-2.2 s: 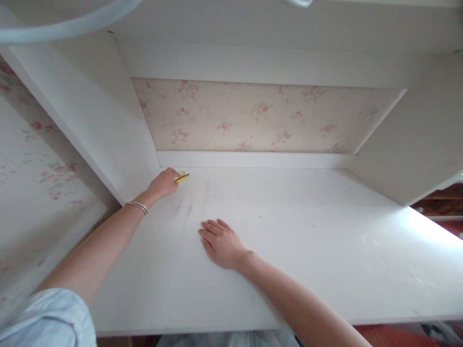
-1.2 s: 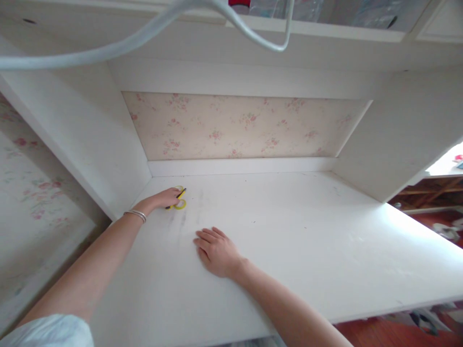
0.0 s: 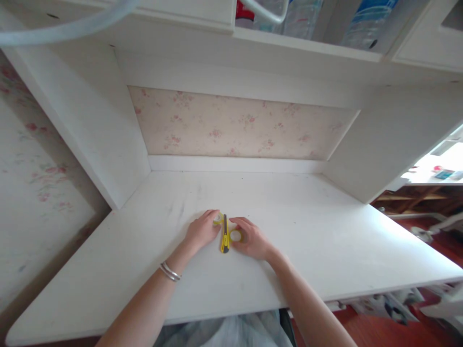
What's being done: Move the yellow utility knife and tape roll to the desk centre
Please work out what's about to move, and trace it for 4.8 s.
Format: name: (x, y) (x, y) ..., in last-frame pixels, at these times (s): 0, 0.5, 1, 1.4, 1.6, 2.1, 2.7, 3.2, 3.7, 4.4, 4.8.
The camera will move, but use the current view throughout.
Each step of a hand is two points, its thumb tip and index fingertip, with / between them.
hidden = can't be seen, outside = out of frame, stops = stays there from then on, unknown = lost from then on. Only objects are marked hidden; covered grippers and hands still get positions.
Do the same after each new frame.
yellow utility knife: (226, 235) (226, 235) (223, 241) (223, 237) (223, 237) (222, 237) (223, 237) (223, 236) (223, 236) (224, 233) (271, 227)
yellow tape roll: (218, 222) (232, 227) (235, 227) (236, 227) (234, 226) (235, 227) (236, 227) (237, 227) (237, 227) (297, 222) (295, 223)
yellow tape roll: (236, 235) (237, 234) (235, 231) (236, 231) (235, 229) (235, 231) (236, 231) (238, 231) (238, 231) (297, 226) (295, 226)
left hand: (218, 225)/(220, 212) (235, 234)/(234, 213) (225, 219)/(226, 215) (224, 221)/(224, 221) (224, 220)/(224, 221) (223, 220)/(224, 220) (223, 221)/(224, 221) (223, 221)/(224, 221) (223, 220)/(223, 222) (228, 233)/(220, 239) (275, 228)/(264, 228)
right hand: (235, 243)/(229, 221) (237, 239)/(234, 214) (235, 236)/(235, 214) (236, 235)/(235, 215) (235, 233)/(235, 215) (233, 237)/(234, 217) (234, 235)/(236, 216) (234, 236)/(236, 215) (234, 235)/(236, 216) (292, 223)/(301, 213) (310, 217)/(313, 215)

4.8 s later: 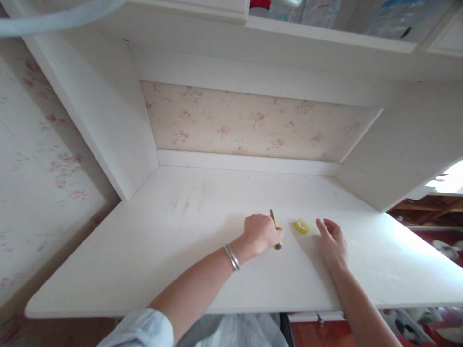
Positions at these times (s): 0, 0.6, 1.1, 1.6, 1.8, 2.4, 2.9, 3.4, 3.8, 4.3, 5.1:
yellow utility knife: (276, 228) (289, 228) stops
left hand: (279, 230)/(268, 229) (288, 228)/(273, 235) (228, 225)/(232, 222) (225, 229)/(227, 229) (225, 230)/(226, 230) (226, 234)/(228, 231) stops
right hand: (319, 222)/(322, 220) (325, 223)/(323, 222) (217, 214)/(215, 226) (217, 222)/(219, 238) (216, 223)/(220, 240) (213, 229)/(222, 243) (210, 235)/(222, 245) (211, 231)/(222, 245) stops

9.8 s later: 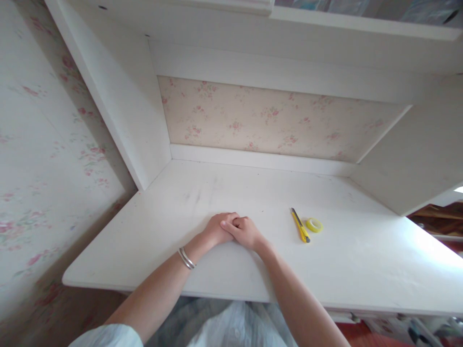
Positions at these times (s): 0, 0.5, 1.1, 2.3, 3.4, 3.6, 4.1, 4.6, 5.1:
left hand: (239, 228)/(239, 225) (239, 228)/(239, 225) (239, 227)/(239, 225) (239, 228)/(239, 226) (238, 228)/(239, 226) (238, 228)/(239, 226) (238, 228)/(239, 226) (254, 229)/(253, 224) (321, 243)/(312, 234)
right hand: (223, 222)/(233, 237) (223, 222)/(233, 237) (223, 223)/(233, 237) (223, 222)/(235, 236) (223, 223)/(234, 237) (223, 223)/(234, 237) (224, 222)/(233, 237) (257, 211)/(254, 217) (321, 224)/(317, 210)

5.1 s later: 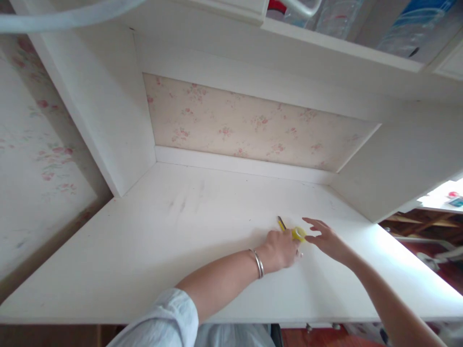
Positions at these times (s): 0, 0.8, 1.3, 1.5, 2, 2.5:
yellow utility knife: (284, 227) (192, 183) (178, 180) stops
yellow tape roll: (298, 233) (251, 210) (197, 200) (187, 200) (185, 189) (177, 170)
yellow tape roll: (298, 237) (250, 213) (197, 205) (188, 204) (185, 193) (179, 186)
left hand: (306, 255)/(297, 244) (187, 188)/(191, 186) (179, 199)/(183, 188) (190, 208)/(192, 194) (189, 196)/(188, 186) (181, 176)/(178, 170)
right hand: (305, 234)/(302, 220) (248, 213)/(247, 202) (193, 202)/(198, 192) (189, 193)/(193, 187) (213, 198)/(211, 196) (226, 213)/(221, 211)

